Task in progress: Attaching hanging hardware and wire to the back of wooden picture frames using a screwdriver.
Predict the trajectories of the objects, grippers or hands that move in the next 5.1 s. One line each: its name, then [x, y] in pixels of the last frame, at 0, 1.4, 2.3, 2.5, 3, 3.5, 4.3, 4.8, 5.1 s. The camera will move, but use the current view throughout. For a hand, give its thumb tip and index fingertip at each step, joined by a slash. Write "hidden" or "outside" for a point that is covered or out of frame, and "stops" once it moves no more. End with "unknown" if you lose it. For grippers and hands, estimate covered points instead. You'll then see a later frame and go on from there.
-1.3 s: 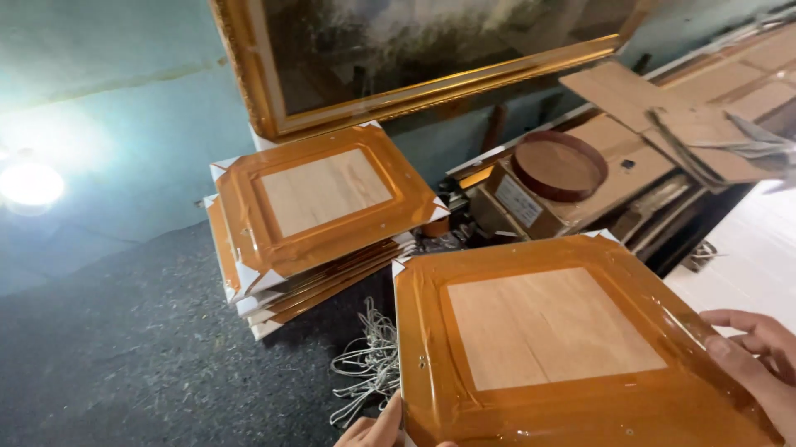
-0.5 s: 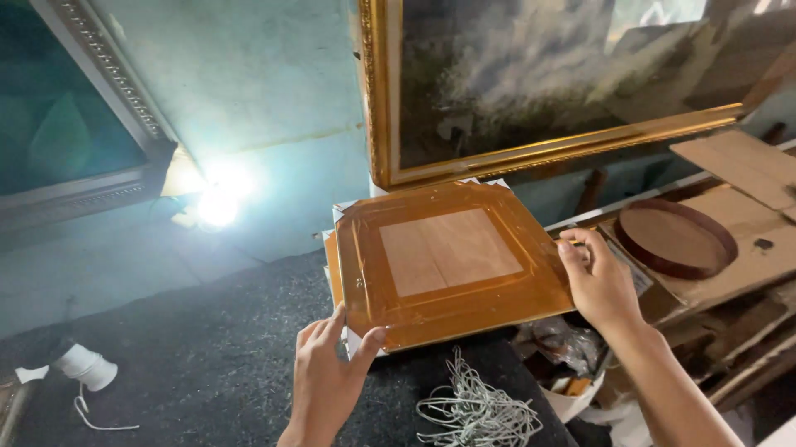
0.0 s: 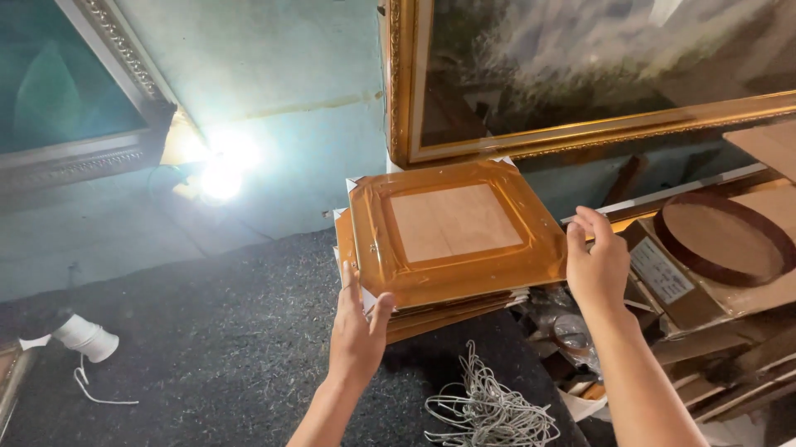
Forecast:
left hand: [387, 294]/[344, 263] outside outside outside outside outside outside outside outside
right hand: [576, 226]/[576, 212] outside outside outside outside outside outside outside outside

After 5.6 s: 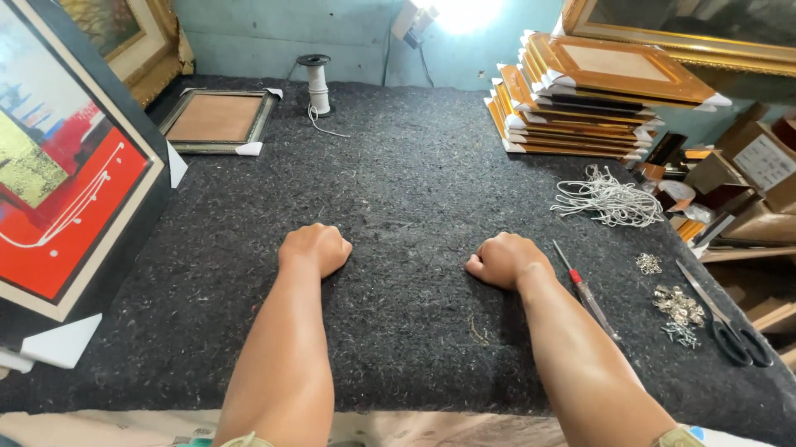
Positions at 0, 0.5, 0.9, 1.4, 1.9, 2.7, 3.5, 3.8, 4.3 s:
left hand: [338, 244]/[331, 254] [347, 235]/[336, 241] [363, 229]/[344, 232] [365, 203]/[333, 215] [348, 173]/[354, 238] [364, 188]/[339, 169] [358, 173]/[361, 133] [364, 170]/[343, 134] [364, 163]/[344, 148]
right hand: [470, 260]/[481, 270] [468, 245]/[479, 254] [465, 233]/[486, 246] [455, 202]/[482, 238] [467, 175]/[471, 241] [462, 194]/[469, 198] [475, 172]/[481, 141] [468, 169]/[486, 137] [460, 168]/[470, 154]

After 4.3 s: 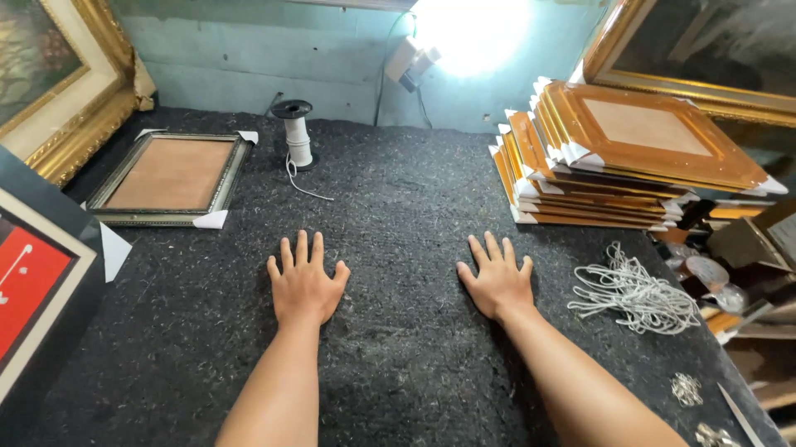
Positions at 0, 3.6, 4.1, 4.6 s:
small dark silver picture frame with hanging cord: [173, 174] [164, 155] [92, 38] [292, 202]
left hand: [340, 264]/[318, 237] [218, 194]/[203, 181] [84, 62]/[72, 69] [191, 258]/[222, 252]

